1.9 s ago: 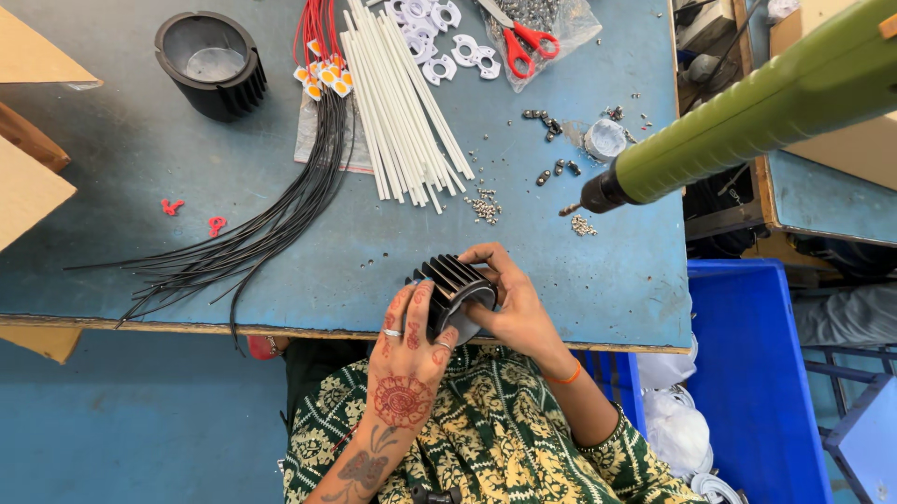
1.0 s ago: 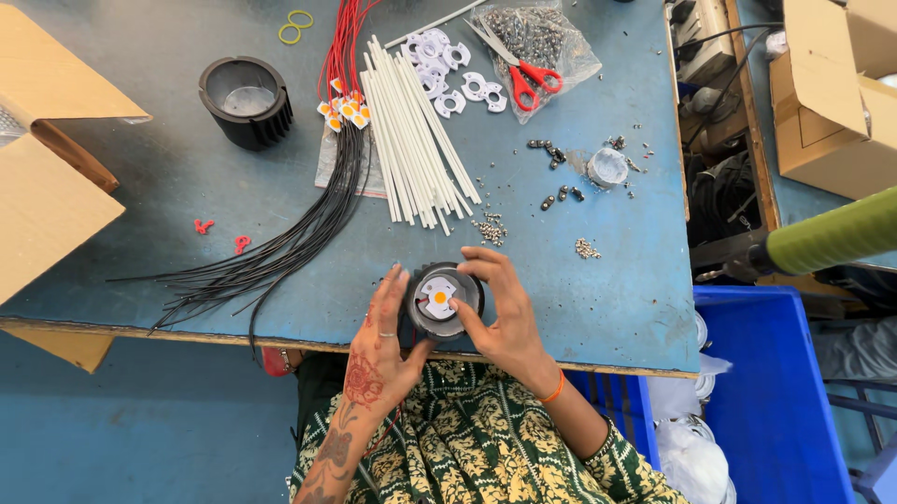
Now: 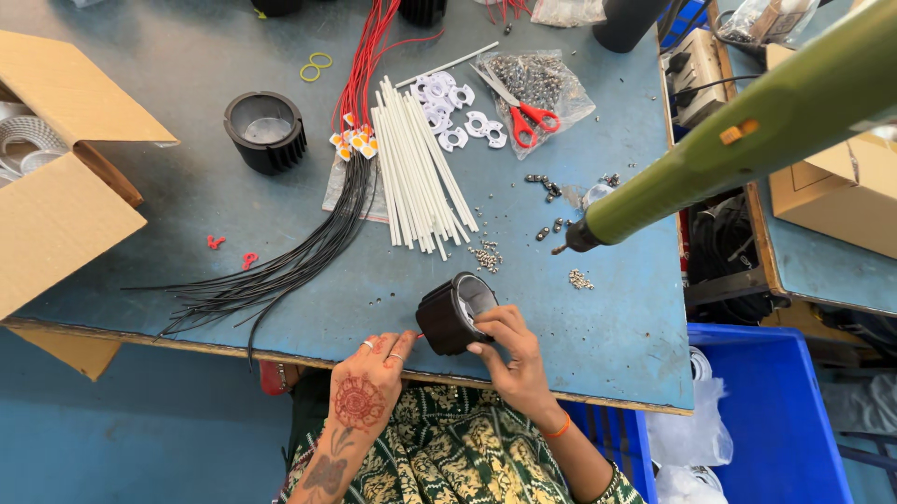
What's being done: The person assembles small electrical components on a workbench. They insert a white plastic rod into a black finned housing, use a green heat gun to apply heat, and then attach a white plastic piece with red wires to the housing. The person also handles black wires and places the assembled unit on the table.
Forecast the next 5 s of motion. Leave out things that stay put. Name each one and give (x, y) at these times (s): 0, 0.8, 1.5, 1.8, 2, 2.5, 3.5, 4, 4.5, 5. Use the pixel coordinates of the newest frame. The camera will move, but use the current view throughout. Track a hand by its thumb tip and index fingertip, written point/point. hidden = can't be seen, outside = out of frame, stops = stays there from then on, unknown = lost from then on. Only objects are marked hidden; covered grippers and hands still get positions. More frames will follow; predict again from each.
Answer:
black finned housing: (457, 314) (447, 339) (470, 347) (485, 352) (481, 329) (479, 333) (495, 340) stops
white sleeve tube: hidden hidden hidden hidden hidden hidden hidden (413, 115) outside (178, 8)
LED module with red and black wires: (419, 336) (444, 335) (351, 402) (366, 395) (376, 390) (447, 362) (619, 323) (604, 311) (481, 269) (463, 263)
left hand: (390, 361)/(410, 330) (428, 371)/(438, 349) (442, 379)/(483, 319) (473, 396)/(509, 336) (475, 386)/(527, 345) (416, 385)/(432, 354) (432, 209)/(403, 200) (418, 188)/(418, 183) (391, 176)/(389, 140) (362, 186)/(361, 154)
right hand: (470, 348)/(478, 333) (489, 333)/(500, 297) (502, 348)/(503, 326) (523, 384)/(519, 336) (510, 376)/(519, 326) (468, 379)/(471, 347) (612, 331)/(609, 318) (618, 306)/(614, 286) (508, 291)/(501, 282) (487, 290)/(484, 282)

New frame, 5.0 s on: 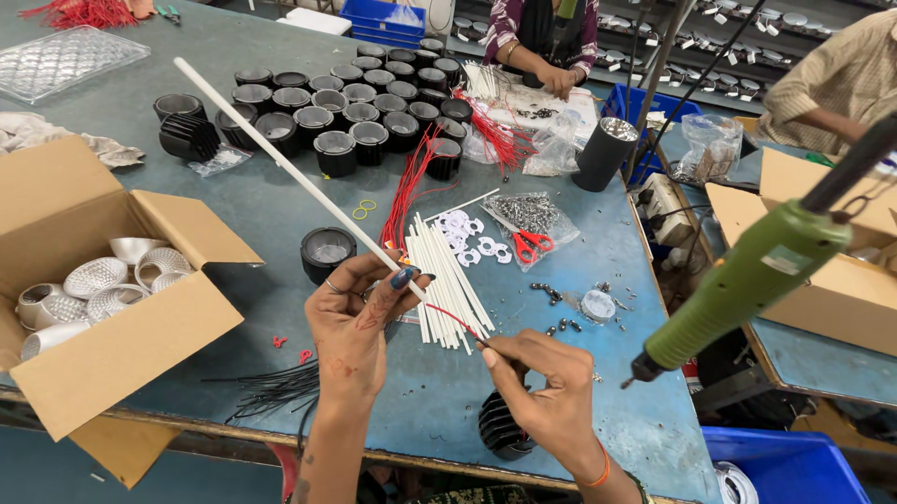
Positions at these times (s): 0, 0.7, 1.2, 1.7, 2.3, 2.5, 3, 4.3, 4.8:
black finned housing: (506, 426) (506, 426) (506, 426) (506, 426) (506, 426) (511, 423) (525, 432) (518, 426) (500, 424)
white sleeve tube: (300, 178) (288, 192) (299, 193) (389, 210) (557, 181) (606, 201) (669, 307) (546, 385) (537, 398)
LED module with red and black wires: (471, 333) (468, 334) (469, 332) (495, 345) (540, 388) (537, 380) (554, 415) (550, 347) (542, 341)
left hand: (398, 276)/(397, 256) (399, 283)/(394, 262) (409, 286)/(403, 267) (470, 319)/(466, 300) (501, 357)/(521, 328) (532, 410)/(537, 391) (539, 439)/(542, 414) (547, 399)/(558, 354) (535, 368)/(549, 342)
right hand: (491, 354)/(488, 348) (486, 358)/(484, 355) (487, 356)/(485, 352) (494, 353)/(492, 341) (545, 334)/(544, 314) (557, 335)/(552, 323) (565, 402)/(564, 392) (529, 449)/(535, 432) (526, 441)/(525, 432)

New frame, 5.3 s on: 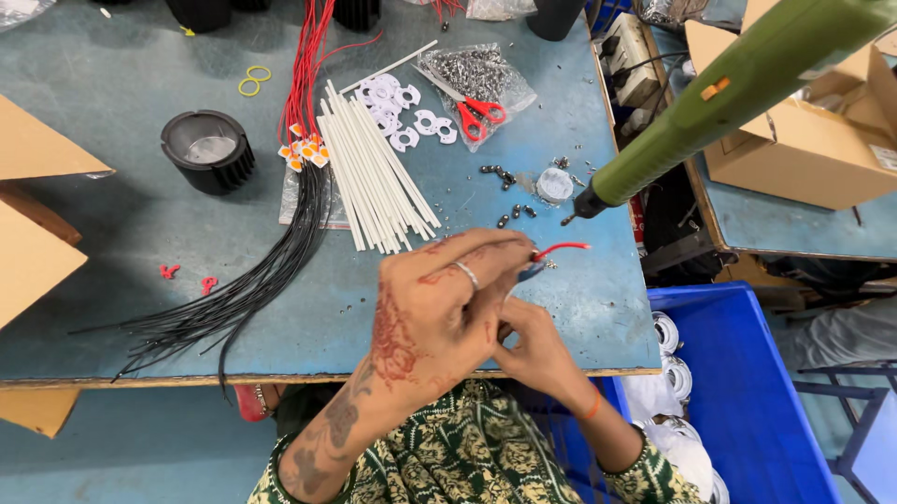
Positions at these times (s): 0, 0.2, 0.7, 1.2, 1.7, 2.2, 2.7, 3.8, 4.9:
black finned housing: (484, 330) (478, 328) (465, 321) (461, 320) (466, 320) (362, 305) (402, 317) (391, 307) (407, 308)
white sleeve tube: (482, 281) (479, 275) (473, 260) (466, 244) (455, 262) (433, 209) (442, 206) (437, 202) (445, 212)
LED module with red and black wires: (559, 248) (576, 255) (453, 145) (454, 155) (420, 172) (492, 177) (487, 169) (495, 162) (496, 175)
left hand: (515, 273)/(522, 249) (520, 279)/(539, 248) (470, 266)/(447, 211) (476, 358)/(480, 325) (482, 355)/(482, 305) (314, 335)/(339, 296) (351, 374)/(360, 296) (344, 342)/(362, 307) (365, 350)/(370, 296)
right hand: (485, 338)/(481, 323) (491, 342)/(501, 333) (475, 327)/(483, 306) (472, 307)/(470, 288) (476, 285)/(467, 269) (465, 318)/(478, 269) (420, 317)/(432, 268) (427, 339)/(412, 333) (434, 310)/(448, 262)

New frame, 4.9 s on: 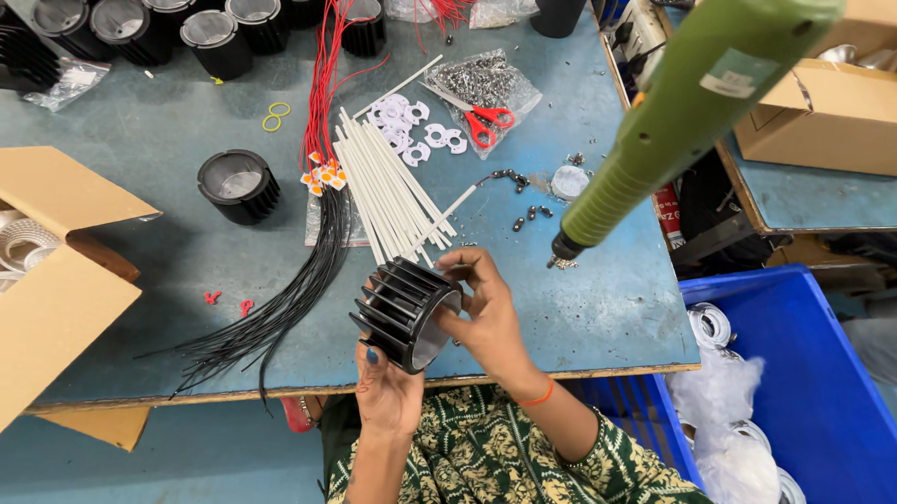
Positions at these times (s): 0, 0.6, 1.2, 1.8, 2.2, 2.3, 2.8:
black finned housing: (409, 314) (405, 316) (432, 333) (460, 332) stops
white sleeve tube: (442, 220) (445, 220) (384, 281) (445, 284) stops
LED module with red and black wires: (485, 179) (493, 176) (438, 185) (388, 192) (384, 196) stops
left hand: (372, 354)/(379, 304) (361, 354)/(378, 311) (446, 377)/(395, 316) (484, 361)/(469, 308) stops
right hand: (433, 314)/(443, 267) (420, 329)/(424, 275) (499, 295)/(488, 270) (528, 199)/(520, 193) (517, 188)/(508, 186) (514, 191)/(510, 190) (510, 205)/(508, 199)

